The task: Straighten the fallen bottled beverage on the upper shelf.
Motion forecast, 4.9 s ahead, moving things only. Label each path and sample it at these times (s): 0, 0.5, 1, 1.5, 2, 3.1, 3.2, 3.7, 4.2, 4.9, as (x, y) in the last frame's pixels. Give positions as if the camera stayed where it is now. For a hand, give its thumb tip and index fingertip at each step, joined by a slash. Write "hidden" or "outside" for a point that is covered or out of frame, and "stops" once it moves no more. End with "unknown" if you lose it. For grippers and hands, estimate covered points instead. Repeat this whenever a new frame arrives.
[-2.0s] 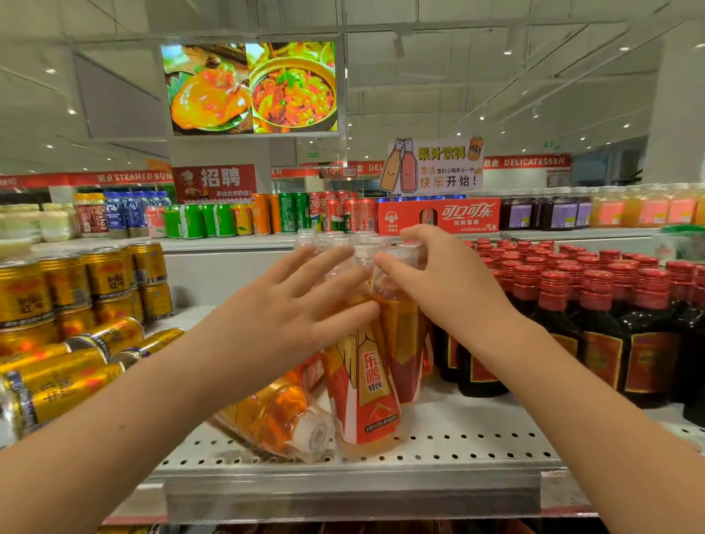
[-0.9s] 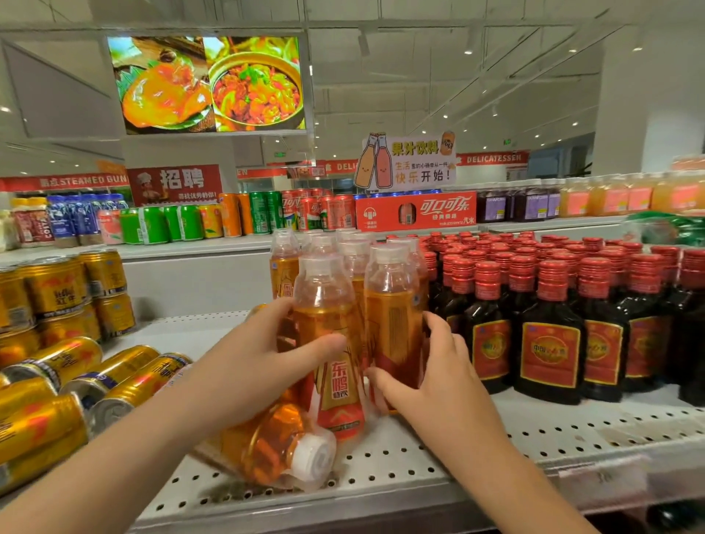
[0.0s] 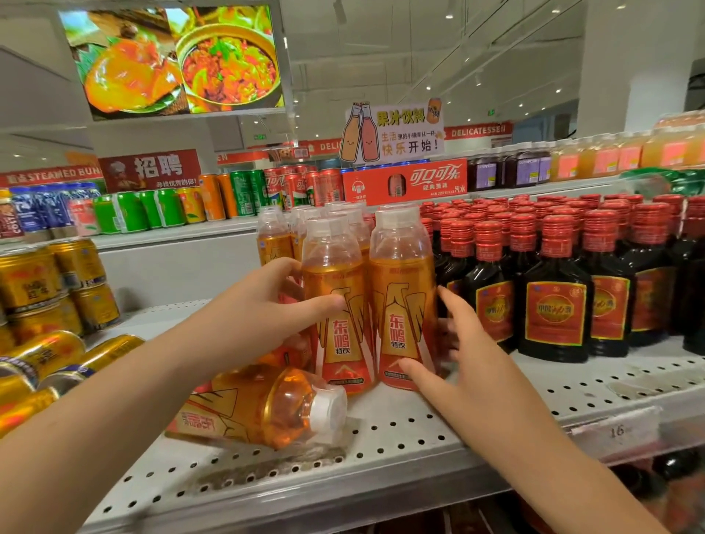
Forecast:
orange energy drink bottle: (339, 308) (349, 300) stops
orange energy drink bottle: (251, 405) (251, 405) (239, 399) (243, 391) (206, 339) (278, 344) (281, 343) (302, 338) (303, 339) (317, 335)
orange energy drink bottle: (291, 350) (291, 350) (291, 350) (291, 350) (291, 350) (291, 350) (291, 350) (257, 370) (263, 355) (272, 302)
left hand: (350, 295)/(324, 270) (343, 298)/(319, 265) (196, 400)/(209, 345) (211, 431)/(227, 328) (191, 405)/(180, 354) (277, 318)/(293, 324) (271, 317)/(288, 327) (287, 328)/(271, 313) (296, 326)/(278, 301) (275, 320)/(273, 271)
right hand: (394, 364)/(433, 280) (426, 346)/(448, 276) (318, 371)/(307, 349) (185, 380)/(260, 313) (167, 288)/(218, 236) (200, 405)/(282, 311) (206, 404)/(281, 312) (237, 398)/(301, 308) (236, 401)/(309, 308) (248, 395)/(305, 316)

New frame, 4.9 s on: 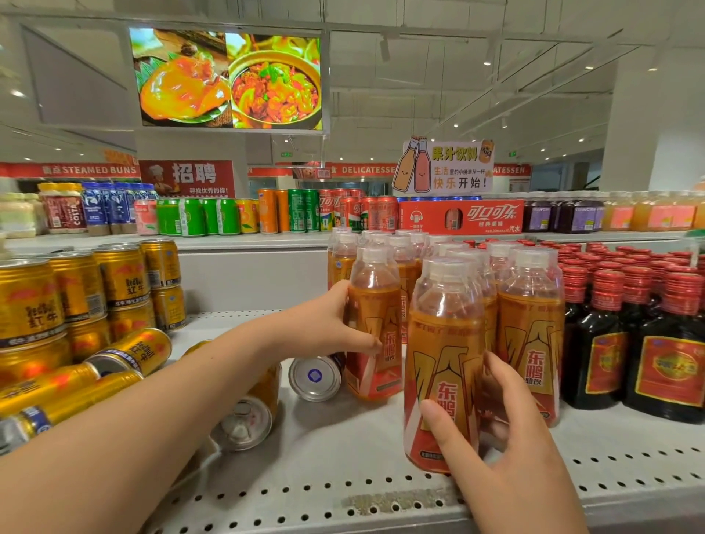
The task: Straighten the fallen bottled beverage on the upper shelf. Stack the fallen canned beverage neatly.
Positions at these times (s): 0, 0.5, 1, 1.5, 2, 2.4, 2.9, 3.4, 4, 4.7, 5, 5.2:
orange energy drink bottle: (444, 366) (413, 361) (390, 338) (403, 343) (411, 341) (421, 342) (420, 334) stops
orange energy drink bottle: (373, 325) (357, 319) (353, 313) (376, 300) (380, 309) stops
gold Red Bull can: (122, 437) (122, 437) (122, 437) (122, 437) (122, 437) (122, 437) (122, 437) (138, 445) (87, 439) (147, 382) (182, 391) (184, 388)
gold Red Bull can: (247, 410) (247, 410) (247, 410) (247, 410) (247, 410) (247, 410) (247, 410) (247, 410) (265, 398) (270, 413) (297, 414) (298, 404)
left hand: (384, 344)/(372, 294) (365, 332)/(355, 298) (368, 324)/(361, 298) (388, 332)/(390, 303) (408, 365)/(396, 325) (431, 385)/(406, 327) (393, 399)/(384, 363) (149, 479)/(120, 409) (124, 483)/(119, 400) (178, 404)/(168, 340) (224, 417)/(196, 352) (218, 416)/(198, 350)
right hand: (424, 422)/(477, 350) (377, 422)/(434, 330) (357, 376)/(420, 310) (453, 398)/(441, 395) (473, 390)/(487, 389) (495, 387)/(491, 395) (442, 439)/(435, 442) (235, 427)/(249, 388) (195, 367)/(277, 339) (228, 444)/(264, 328) (254, 447)/(287, 371) (257, 427)/(290, 345)

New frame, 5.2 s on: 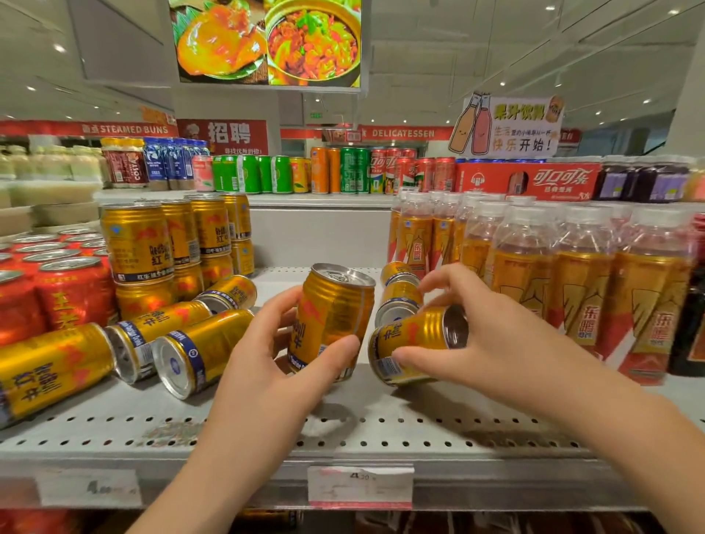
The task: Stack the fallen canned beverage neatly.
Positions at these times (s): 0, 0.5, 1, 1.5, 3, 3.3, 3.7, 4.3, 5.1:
gold Red Bull can: (329, 320) (329, 305) (396, 252) (404, 267) (464, 272) (491, 276) stops
gold Red Bull can: (419, 345) (390, 346) (397, 354) (396, 357) (453, 368) (480, 373) (478, 364) stops
gold Red Bull can: (299, 313) (299, 313) (299, 313) (299, 313) (299, 313) (299, 313) (299, 313) (338, 343) (320, 263)
gold Red Bull can: (398, 306) (398, 306) (398, 306) (398, 306) (398, 306) (398, 306) (398, 306) (384, 300) (364, 292)
left hand: (356, 348)/(329, 289) (353, 324)/(325, 277) (415, 263)/(392, 231) (407, 281)/(392, 256) (497, 330)/(465, 283) (541, 324)/(481, 268) (370, 280)/(346, 257) (353, 325)/(328, 316) (325, 266)/(297, 213)
right hand: (396, 360)/(410, 290) (364, 350)/(373, 276) (403, 356)/(408, 291) (405, 346)/(408, 301) (514, 391)/(510, 338) (545, 404)/(540, 362) (378, 364)/(363, 323) (369, 271)/(392, 266) (330, 301)/(387, 250)

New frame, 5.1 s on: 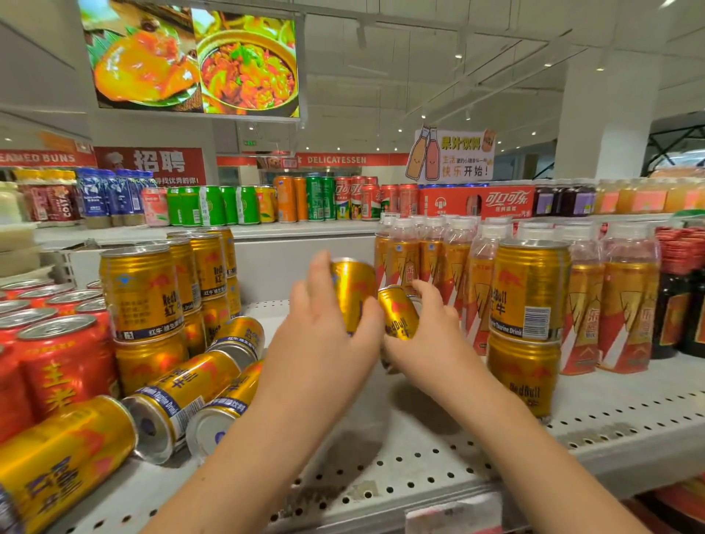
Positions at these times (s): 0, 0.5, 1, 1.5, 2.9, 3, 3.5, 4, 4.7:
gold Red Bull can: (350, 295) (358, 273) (391, 293) (411, 289) (455, 274) stops
gold Red Bull can: (398, 319) (396, 371) (400, 378) (406, 372) (453, 343) stops
gold Red Bull can: (412, 303) (412, 303) (412, 303) (412, 303) (399, 314) (398, 315) (364, 301) (377, 374) (360, 392)
gold Red Bull can: (226, 410) (226, 410) (226, 410) (226, 410) (226, 410) (226, 410) (226, 410) (226, 410) (263, 389)
left hand: (375, 299)/(333, 247) (382, 265)/(339, 236) (406, 289)/(379, 248) (434, 337)/(404, 300) (410, 279)/(382, 295) (420, 287)/(390, 305) (389, 295)/(354, 274) (412, 379)/(361, 307) (300, 400)/(245, 372)
right hand: (367, 333)/(409, 276) (378, 385)/(403, 316) (379, 392)/(404, 336) (394, 392)/(447, 313) (410, 413)/(426, 431) (411, 415)/(432, 435) (429, 409)/(417, 415) (425, 431)/(412, 388) (344, 424)/(361, 343)

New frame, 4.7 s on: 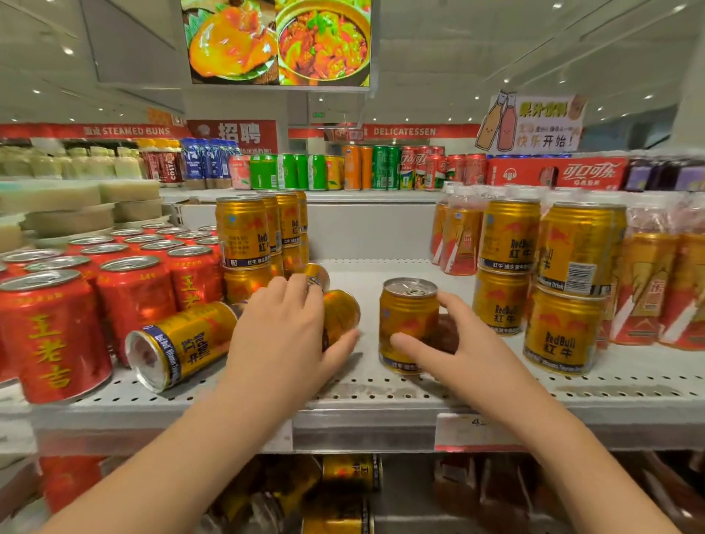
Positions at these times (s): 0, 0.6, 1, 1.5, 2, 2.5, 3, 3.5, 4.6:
gold Red Bull can: (408, 325) (408, 325) (416, 323) (421, 327) (428, 319) (431, 307) stops
gold Red Bull can: (328, 317) (335, 305) (368, 241) (424, 247) (430, 242) (438, 240) stops
gold Red Bull can: (183, 345) (183, 345) (183, 345) (183, 345) (183, 345) (183, 345) (183, 345) (215, 337) (220, 343)
gold Red Bull can: (264, 313) (264, 313) (264, 313) (264, 313) (264, 313) (264, 313) (264, 313) (275, 316) (304, 341)
left hand: (359, 321)/(317, 299) (354, 327)/(322, 271) (385, 245)/(356, 210) (431, 246)/(409, 217) (440, 292)/(412, 254) (364, 323)/(361, 309) (297, 394)/(305, 390) (194, 359)/(165, 311) (203, 369)/(195, 290)
right hand: (393, 336)/(413, 284) (390, 336)/(413, 293) (396, 334)/(422, 288) (403, 329)/(425, 298) (414, 325)/(458, 319) (437, 323)/(443, 323) (421, 321)/(425, 347) (262, 348)/(268, 280) (269, 355)/(309, 296)

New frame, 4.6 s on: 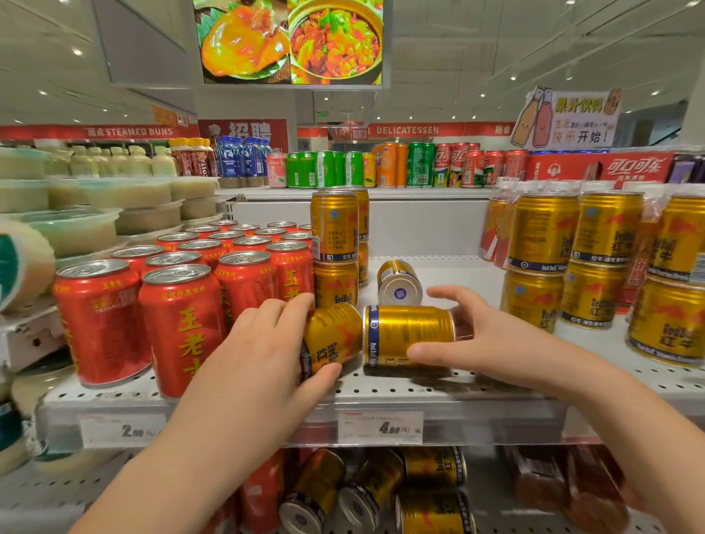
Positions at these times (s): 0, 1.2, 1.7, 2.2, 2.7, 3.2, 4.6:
gold Red Bull can: (329, 338) (400, 244) (353, 237) (352, 236) (352, 236) (352, 236) (401, 234)
gold Red Bull can: (409, 336) (394, 330) (352, 311) (352, 312) (352, 312) (351, 312) (391, 305)
gold Red Bull can: (399, 283) (399, 283) (399, 283) (435, 274) (434, 296) (411, 279) (428, 281)
left hand: (345, 362)/(316, 284) (420, 250)/(378, 211) (368, 265)/(341, 221) (362, 299)/(329, 242) (361, 299)/(331, 243) (356, 298)/(332, 245) (414, 297)/(387, 263)
right hand: (411, 348)/(419, 291) (397, 321)/(406, 272) (352, 305)/(368, 277) (428, 275)/(447, 265) (417, 289)/(445, 296) (393, 287)/(422, 263) (423, 305)/(424, 282)

